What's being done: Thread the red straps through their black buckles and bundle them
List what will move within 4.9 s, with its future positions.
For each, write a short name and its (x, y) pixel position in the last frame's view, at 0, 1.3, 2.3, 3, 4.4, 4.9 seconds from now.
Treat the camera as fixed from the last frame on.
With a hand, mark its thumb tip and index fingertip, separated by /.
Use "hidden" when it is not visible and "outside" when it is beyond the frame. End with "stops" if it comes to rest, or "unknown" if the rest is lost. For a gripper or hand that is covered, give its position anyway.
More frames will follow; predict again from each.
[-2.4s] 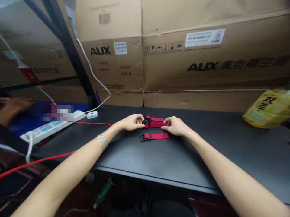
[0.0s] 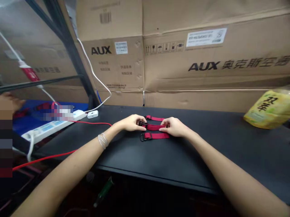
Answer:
right hand: (160, 130)/(162, 129) (159, 131)/(161, 130) (159, 124)/(158, 122) (159, 129)/(160, 128) stops

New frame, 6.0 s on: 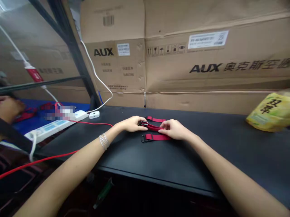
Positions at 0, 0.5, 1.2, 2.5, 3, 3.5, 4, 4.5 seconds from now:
left hand: (148, 130)/(148, 126) (148, 130)/(148, 126) (148, 130)/(148, 127) (148, 130)/(148, 127) (148, 130)/(148, 126) (152, 128)/(150, 125) (151, 117)/(148, 126) (151, 116)/(147, 125)
right hand: (160, 131)/(161, 131) (159, 131)/(161, 131) (159, 131)/(161, 132) (159, 131)/(161, 132) (159, 130)/(161, 131) (161, 125)/(163, 126) (162, 120)/(165, 126) (163, 121)/(164, 124)

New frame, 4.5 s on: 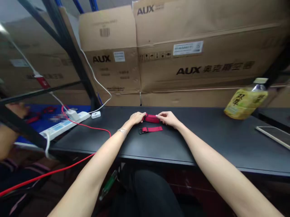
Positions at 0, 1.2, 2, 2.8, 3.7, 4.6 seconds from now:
right hand: (156, 116)/(157, 118) (154, 122)/(155, 121) stops

